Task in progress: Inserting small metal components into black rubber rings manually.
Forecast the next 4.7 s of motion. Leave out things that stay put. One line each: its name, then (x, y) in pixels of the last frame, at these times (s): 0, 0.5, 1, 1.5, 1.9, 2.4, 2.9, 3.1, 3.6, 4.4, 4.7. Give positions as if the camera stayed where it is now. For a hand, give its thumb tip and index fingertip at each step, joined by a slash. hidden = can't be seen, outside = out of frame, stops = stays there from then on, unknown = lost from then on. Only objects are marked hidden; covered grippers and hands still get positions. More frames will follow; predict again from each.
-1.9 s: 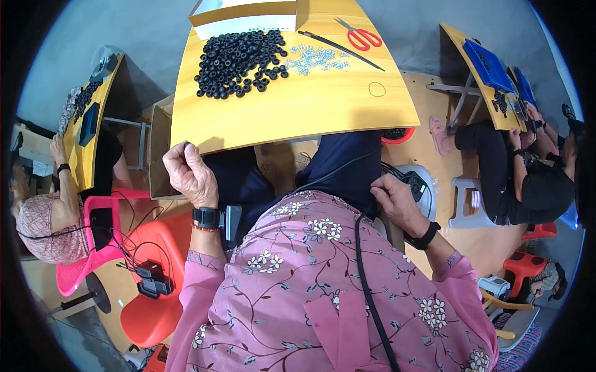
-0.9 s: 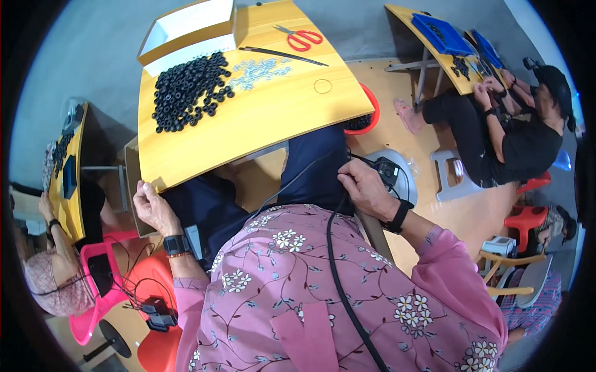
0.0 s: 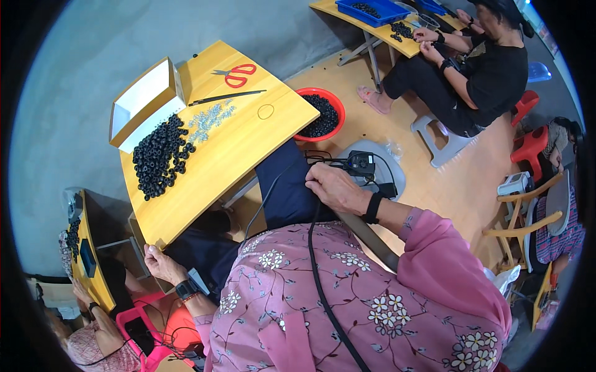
left hand: (149, 247)/(149, 245) (155, 244)/(156, 244) (155, 243)/(159, 244) (154, 243)/(158, 244) (153, 242)/(157, 243) (154, 241)/(157, 242) (157, 244)/(158, 246) (157, 244)/(159, 246) (162, 245)/(164, 245) (160, 250)/(163, 250) (153, 248)/(153, 248)
right hand: (310, 186)/(313, 179) (311, 184)/(315, 177) (314, 179)/(317, 174) (316, 177)/(319, 173) (317, 176)/(319, 172) (318, 177)/(320, 172) (318, 178)/(317, 173) (320, 181)/(318, 176) (333, 177)/(329, 173) (319, 192)/(319, 187) (297, 162)/(295, 160)

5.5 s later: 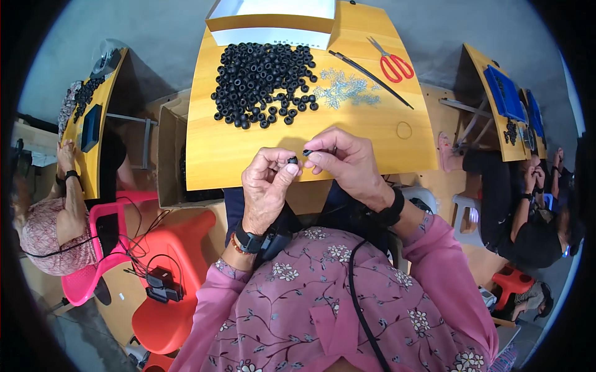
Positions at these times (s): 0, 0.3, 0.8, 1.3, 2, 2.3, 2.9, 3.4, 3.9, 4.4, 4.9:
black rubber ring: (292, 162) (294, 157) (293, 151) (293, 153) (295, 157) (300, 159) (306, 161) (310, 164) stops
small dark metal insert: (307, 153) (302, 149) (298, 145) (296, 152) hidden hidden hidden hidden (317, 160) hidden hidden
left hand: (296, 166)/(291, 155) (296, 161)/(292, 149) (297, 159)/(290, 145) (296, 160)/(292, 148) (299, 163)/(293, 153) (300, 165)/(296, 154) (301, 161)/(305, 152) (303, 161)/(307, 156) (310, 165)/(312, 158) stops
right hand: (313, 157)/(309, 149) (310, 154)/(306, 144) (307, 149)/(303, 141) (305, 151)/(301, 146) (305, 154)/(303, 152) (309, 158)/(307, 155) (314, 157)/(308, 154) (321, 159)/(313, 159) stops

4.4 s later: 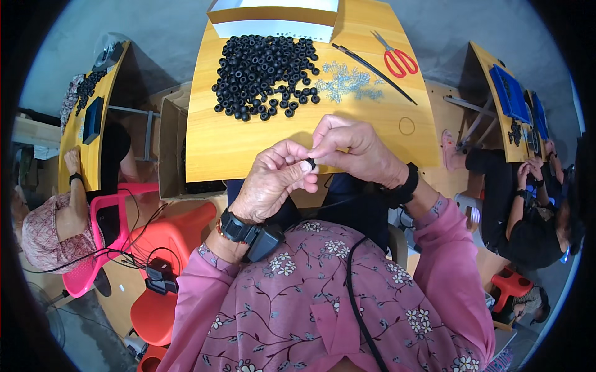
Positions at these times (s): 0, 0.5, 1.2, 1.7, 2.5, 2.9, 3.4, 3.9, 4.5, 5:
black rubber ring: (310, 164) (311, 160) (309, 163) (307, 154) (303, 154) (306, 153) (305, 151) (302, 150) (300, 146) (297, 152)
left hand: (305, 162)/(308, 156) (308, 160)/(308, 154) (304, 160)/(305, 155) (303, 153)/(304, 150) (303, 156)/(303, 157) (307, 154)/(305, 155) (307, 152)/(304, 154) (301, 153)/(300, 153) (299, 150)/(299, 151) (296, 154)/(299, 155)
right hand: (318, 161)/(314, 158) (320, 158)/(315, 156) (315, 161)/(309, 155) (308, 175)/(308, 150) (304, 169)/(303, 148) (308, 163)/(313, 152) (306, 164)/(315, 154) (303, 163)/(311, 153) (298, 161)/(303, 146) (300, 167)/(313, 155)

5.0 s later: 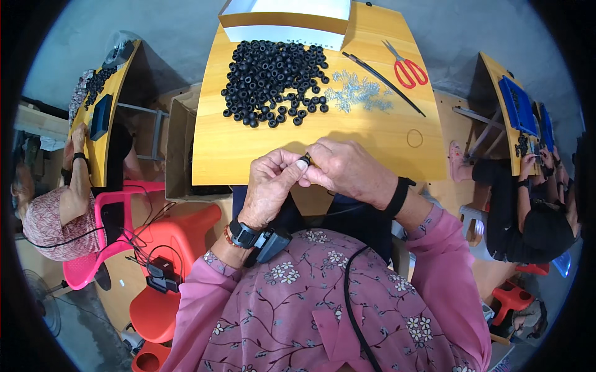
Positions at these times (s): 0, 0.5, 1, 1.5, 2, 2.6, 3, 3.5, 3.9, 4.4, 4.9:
black rubber ring: (304, 160) (309, 157) (317, 151) (320, 151) (318, 153) (316, 152) (314, 155) (311, 155) stops
small dark metal insert: (307, 156) hidden hidden hidden hidden hidden hidden hidden (317, 149) stops
left hand: (303, 162)/(306, 163) (307, 159)/(307, 163) (318, 153)/(316, 159) (318, 152)/(319, 156) (315, 154)/(317, 156) (313, 152)/(315, 156) (312, 156)/(316, 160) (312, 155)/(314, 157) (313, 156)/(315, 158) (306, 153)/(310, 155) (307, 152)/(311, 154)
right hand: (307, 175)/(321, 163) (310, 170)/(321, 160) (322, 166)/(331, 159) (324, 165)/(330, 152) (318, 168)/(330, 158) (316, 165)/(325, 153) (314, 170)/(322, 156) (317, 173)/(314, 154) (322, 156)/(312, 145) (324, 153)/(309, 140) (322, 154)/(306, 137)

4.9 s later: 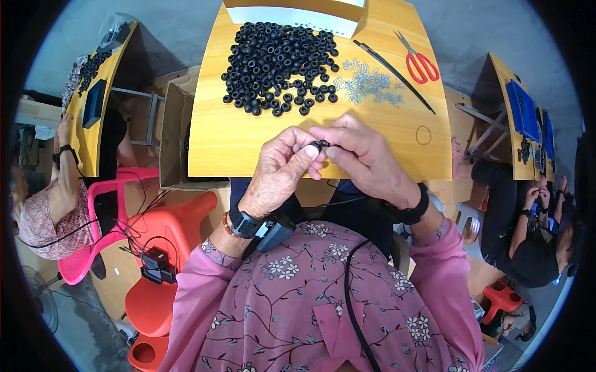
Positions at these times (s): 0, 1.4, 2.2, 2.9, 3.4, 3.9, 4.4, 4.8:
black rubber ring: (316, 146) (316, 146) (320, 157) (322, 147) (317, 148) (317, 137) (316, 134) (314, 131)
left hand: (313, 146)/(318, 148) (310, 149)/(316, 139) (315, 155)/(318, 153) (319, 148)/(322, 149) (320, 151)/(321, 152) (317, 140)/(318, 142) (315, 136)/(317, 138) (310, 134)/(312, 134)
right hand: (331, 149)/(314, 131) (326, 144)/(323, 136) (330, 158)/(321, 145) (322, 163)/(332, 149) (320, 164)/(325, 151) (318, 156)/(327, 144) (318, 153)/(316, 122) (311, 145)/(315, 132)

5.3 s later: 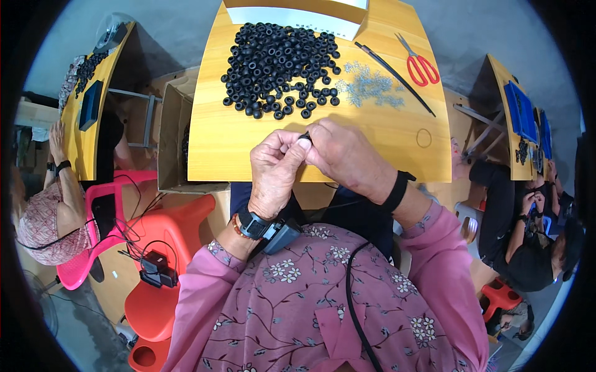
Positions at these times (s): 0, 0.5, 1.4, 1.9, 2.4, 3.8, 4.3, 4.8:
black rubber ring: (304, 139) (303, 140) (302, 134) (279, 141) (233, 144) (325, 153) (318, 143) (320, 145)
small dark metal insert: hidden hidden (304, 132) (281, 139) (234, 139) hidden hidden hidden
black rubber ring: (305, 113) (305, 113) (305, 113) (305, 113) (306, 125) (333, 152) hidden hidden
left hand: (304, 142)/(305, 143) (302, 143)/(303, 143) (292, 135)/(300, 134) (266, 142)/(276, 148) (227, 151)/(233, 143) (325, 157)/(327, 146) (320, 144)/(319, 141) (321, 146)/(320, 142)
right hand: (306, 152)/(317, 142) (305, 155)/(315, 143) (304, 146)/(307, 131) (322, 126)/(320, 114) (315, 129)/(316, 123) (335, 154)/(329, 151) (391, 118)/(391, 111) (393, 117)/(392, 114)

